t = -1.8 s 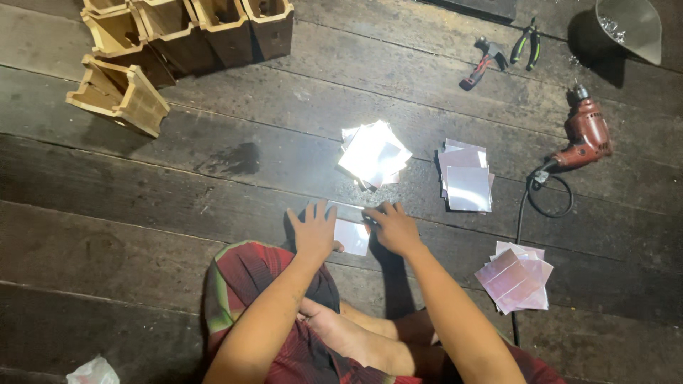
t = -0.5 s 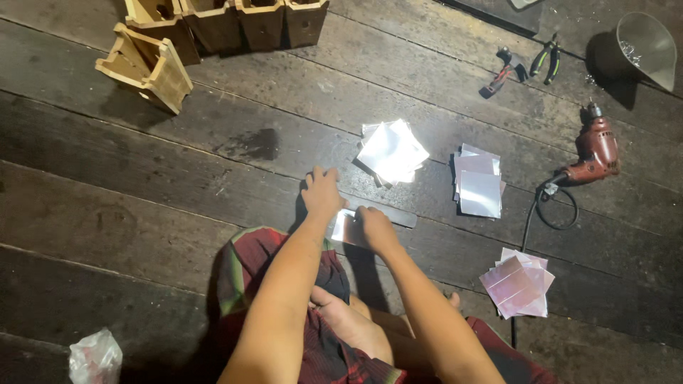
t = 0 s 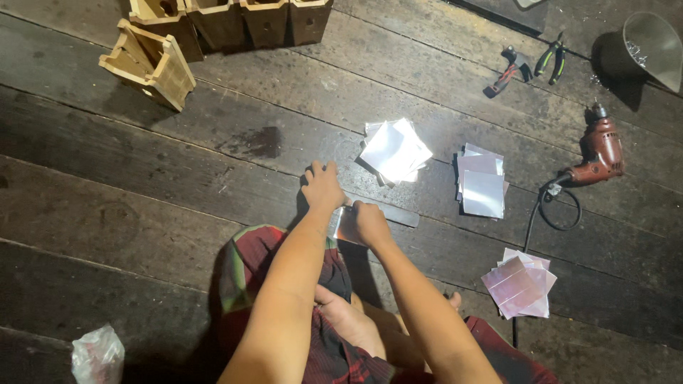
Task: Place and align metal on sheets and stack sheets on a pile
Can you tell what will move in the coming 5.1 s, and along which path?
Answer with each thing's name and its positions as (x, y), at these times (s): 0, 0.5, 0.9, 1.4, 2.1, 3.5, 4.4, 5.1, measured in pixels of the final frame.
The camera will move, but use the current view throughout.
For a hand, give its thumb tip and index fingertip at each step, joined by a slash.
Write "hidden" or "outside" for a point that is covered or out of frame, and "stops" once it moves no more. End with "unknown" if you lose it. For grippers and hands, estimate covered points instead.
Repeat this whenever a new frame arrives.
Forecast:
flat metal ruler: (370, 206) (371, 207) (375, 210) (412, 218) (416, 216) (438, 229) (387, 216) (375, 205)
small blue-handled cutter: (355, 211) (381, 215) (403, 218) (432, 238) hidden (449, 254) (398, 228) (392, 208)
shiny pinkish square sheet: (343, 223) (343, 223) (343, 223) (372, 227) (507, 272) (516, 284) stops
shiny pinkish square sheet: (394, 150) (394, 150) (394, 150) (394, 150) (394, 150) (365, 231) (372, 231) (369, 226)
left hand: (340, 200)/(335, 177) (346, 204)/(338, 179) (347, 203)/(342, 176) (366, 232)/(352, 202) (451, 244)/(440, 207) (343, 239)/(352, 214) (371, 247)/(357, 213) (364, 246)/(351, 204)
right hand: (361, 213)/(355, 214) (387, 221)/(379, 220) (401, 229)/(405, 213) (425, 245)/(437, 235) (497, 274)/(526, 269) (436, 256)/(446, 246) (398, 236)/(396, 219) (393, 222)/(379, 214)

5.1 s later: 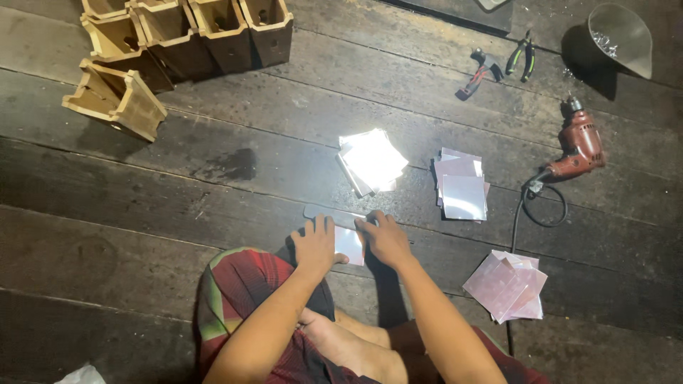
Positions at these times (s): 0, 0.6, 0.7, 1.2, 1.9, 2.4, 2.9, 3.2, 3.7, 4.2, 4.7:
flat metal ruler: (348, 220) (337, 221) (339, 221) (345, 219) (344, 222) (394, 219) (404, 240) (400, 232) (387, 228) (360, 233) (351, 225)
small blue-handled cutter: (370, 220) (372, 222) (353, 228) (335, 222) (385, 230) (416, 233) (423, 252) (418, 245) (405, 242) (380, 242) (371, 225)
shiny pinkish square sheet: (345, 241) (331, 242) (331, 242) (331, 242) (331, 242) (340, 241) (338, 242) (340, 236) (343, 243) stops
left hand: (345, 261)/(329, 219) (315, 210)/(314, 195) (319, 211)/(313, 195) (320, 216)/(310, 198) (322, 216)/(310, 198) (341, 235)/(337, 203) (335, 244)/(325, 211) (321, 229)/(316, 207) (338, 271)/(327, 222) (337, 249)/(328, 221) (336, 246)/(325, 215)
right hand: (372, 234)/(358, 226) (367, 239)/(362, 226) (363, 238)/(353, 230) (342, 222)/(336, 224) (382, 237)/(385, 228) (400, 243)/(415, 228) (405, 259)/(420, 248) (403, 253)/(415, 241) (392, 251)/(405, 230) (381, 255)/(378, 232) (370, 239)/(364, 225)

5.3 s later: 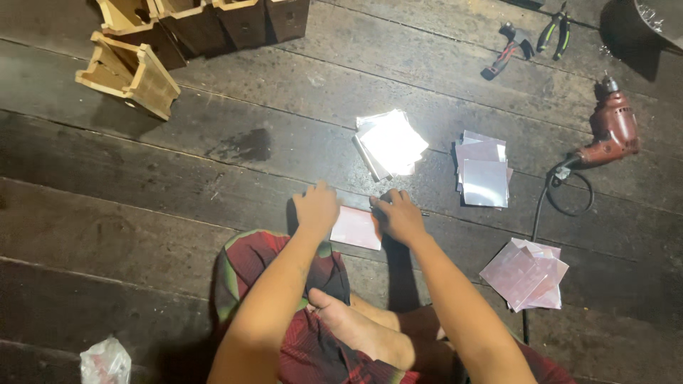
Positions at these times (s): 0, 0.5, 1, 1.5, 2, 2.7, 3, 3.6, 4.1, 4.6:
flat metal ruler: (356, 202) (365, 202) (365, 201) (362, 202) (398, 222) (413, 214) (404, 210) (369, 208) (356, 201) (356, 201)
small blue-handled cutter: (384, 199) (357, 212) (355, 210) (388, 210) (418, 234) (432, 230) (419, 223) (385, 213) (381, 200) (379, 198)
left hand: (339, 203)/(331, 198) (334, 194)/(328, 182) (332, 193)/(326, 183) (330, 192)/(326, 182) (365, 223)/(361, 186) (347, 221)/(339, 197) (341, 220)/(339, 200) (350, 242)/(339, 209) (350, 242)/(336, 197) (346, 205)/(338, 194)
right hand: (385, 220)/(375, 205) (363, 215)/(360, 213) (363, 211)/(359, 211) (384, 216)/(390, 200) (408, 248)/(422, 234) (417, 237)/(430, 222) (406, 230)/(418, 211) (383, 226)/(380, 207) (380, 217)/(372, 203) (381, 217)/(373, 205)

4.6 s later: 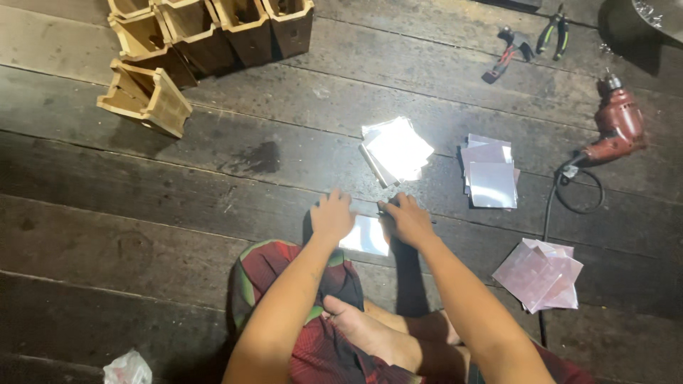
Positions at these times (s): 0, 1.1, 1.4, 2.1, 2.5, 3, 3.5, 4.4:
flat metal ruler: (366, 208) (375, 208) (371, 208) (383, 209) (446, 233) (419, 219) (402, 216) (380, 218)
small blue-handled cutter: (388, 205) (363, 215) (395, 222) (409, 214) (462, 249) (435, 234) (420, 229) (400, 222)
left hand: (356, 213)/(348, 202) (346, 203)/(339, 194) (348, 202)/(340, 194) (352, 206)/(338, 190) (371, 263)/(367, 214) (361, 230)/(344, 205) (369, 232)/(352, 204) (370, 240)/(349, 203)
right hand: (392, 223)/(383, 212) (373, 213)/(369, 216) (405, 227)/(404, 224) (406, 225)/(411, 208) (445, 255)/(460, 245) (424, 238)/(434, 224) (412, 234)/(417, 217) (399, 234)/(396, 219)

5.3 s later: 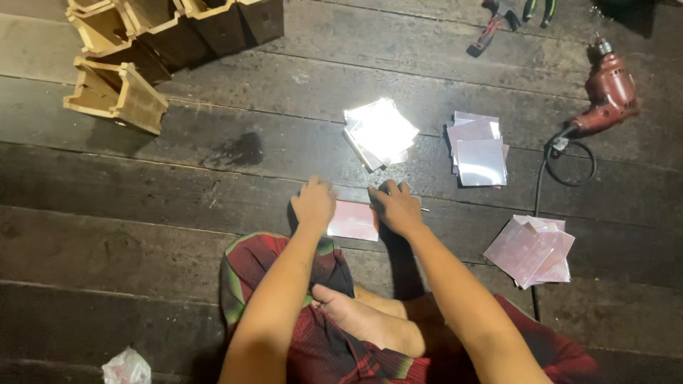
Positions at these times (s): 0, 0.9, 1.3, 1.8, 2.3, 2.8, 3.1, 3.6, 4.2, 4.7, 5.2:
flat metal ruler: (356, 195) (367, 194) (369, 194) (395, 192) (420, 210) (429, 218) (429, 218) (431, 206) (452, 194) (472, 194) (462, 203)
small blue-handled cutter: (382, 191) (348, 201) (403, 207) (416, 205) (440, 227) (448, 226) (454, 225) (449, 228) (461, 224) (476, 228) (473, 231)
shiny pinkish square sheet: (353, 217) (353, 217) (353, 217) (358, 213) (368, 216) (517, 248) (523, 248) stops
shiny pinkish square sheet: (383, 131) (383, 131) (383, 131) (383, 131) (383, 131) (383, 131) (389, 131) (372, 127) (348, 163) (387, 126) (385, 128)
left hand: (335, 195)/(329, 190) (328, 188)/(322, 182) (330, 187)/(322, 181) (349, 232)/(333, 192) (365, 223)/(351, 199) (437, 210)/(427, 185) (397, 147)/(373, 113) (358, 131)/(349, 119) (336, 179)/(318, 148) (382, 142)/(368, 117) (359, 135)/(366, 107)
right hand: (377, 207)/(371, 194) (353, 200)/(353, 202) (407, 212)/(407, 208) (408, 210)/(419, 200) (424, 226)/(439, 216) (524, 253)/(545, 263) (448, 235)/(471, 214) (434, 231)/(450, 223) (444, 221)/(454, 226) (459, 223)/(472, 221) (455, 227)/(464, 229)

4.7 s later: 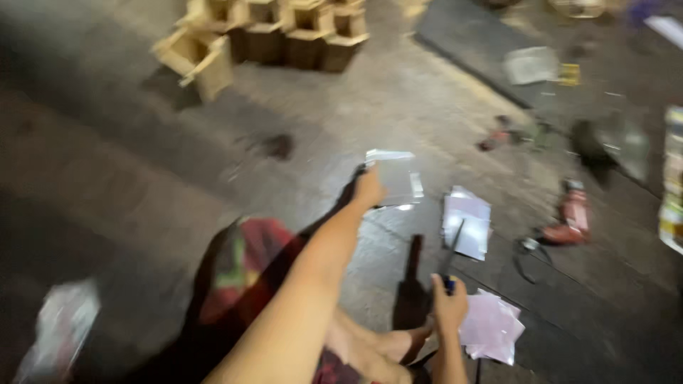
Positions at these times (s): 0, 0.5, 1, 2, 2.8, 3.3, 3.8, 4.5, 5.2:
flat metal ruler: (451, 254) (441, 260) (438, 265) (442, 267) (417, 254) (371, 238) (359, 225) stops
small blue-handled cutter: (448, 285) (445, 287) (444, 292) (443, 293) (427, 281) (382, 252) (369, 233) (366, 229) (372, 236)
shiny pinkish square sheet: (393, 178) (395, 178) (387, 173) (397, 189) (354, 240) (352, 240) (349, 246) stops
left hand: (386, 189)/(381, 165) (374, 174)/(385, 155) (383, 213)/(388, 180) (405, 220)/(404, 161) (350, 269)/(356, 225) (344, 236)/(339, 226) (346, 257)/(337, 227) (345, 256)/(341, 226) (327, 211)/(331, 214)
right hand: (436, 276)/(445, 278) (431, 279)/(436, 284) (428, 283)/(436, 289) (429, 286)/(438, 287) (412, 275)/(425, 272) (382, 257)/(383, 244) (370, 240)/(365, 236) (371, 238)/(363, 235) (376, 247)/(364, 233)

